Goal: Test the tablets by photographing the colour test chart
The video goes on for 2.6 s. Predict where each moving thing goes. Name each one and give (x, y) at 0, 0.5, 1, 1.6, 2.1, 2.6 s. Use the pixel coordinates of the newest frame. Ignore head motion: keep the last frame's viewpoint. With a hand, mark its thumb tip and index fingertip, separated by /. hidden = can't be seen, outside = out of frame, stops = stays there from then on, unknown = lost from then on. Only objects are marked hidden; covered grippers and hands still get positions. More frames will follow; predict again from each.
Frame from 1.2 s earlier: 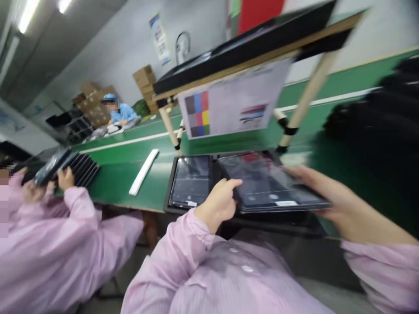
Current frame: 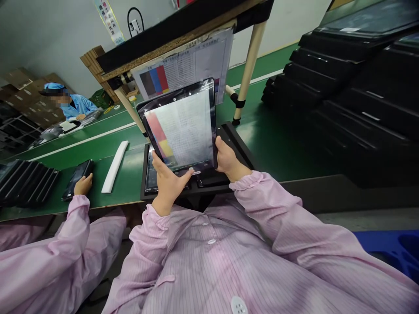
black tablet with white label: (182, 129) (180, 131) (189, 148) (222, 149) (213, 141) (213, 141)
left hand: (192, 169)/(152, 149) (195, 169)/(151, 148) (155, 163)/(148, 153) (191, 151)/(193, 145) (166, 171)/(169, 162) (160, 168)/(160, 158)
right hand: (215, 134)/(197, 140) (216, 134)/(197, 142) (225, 134)/(213, 105) (254, 110)/(236, 111) (219, 152)/(210, 150) unknown

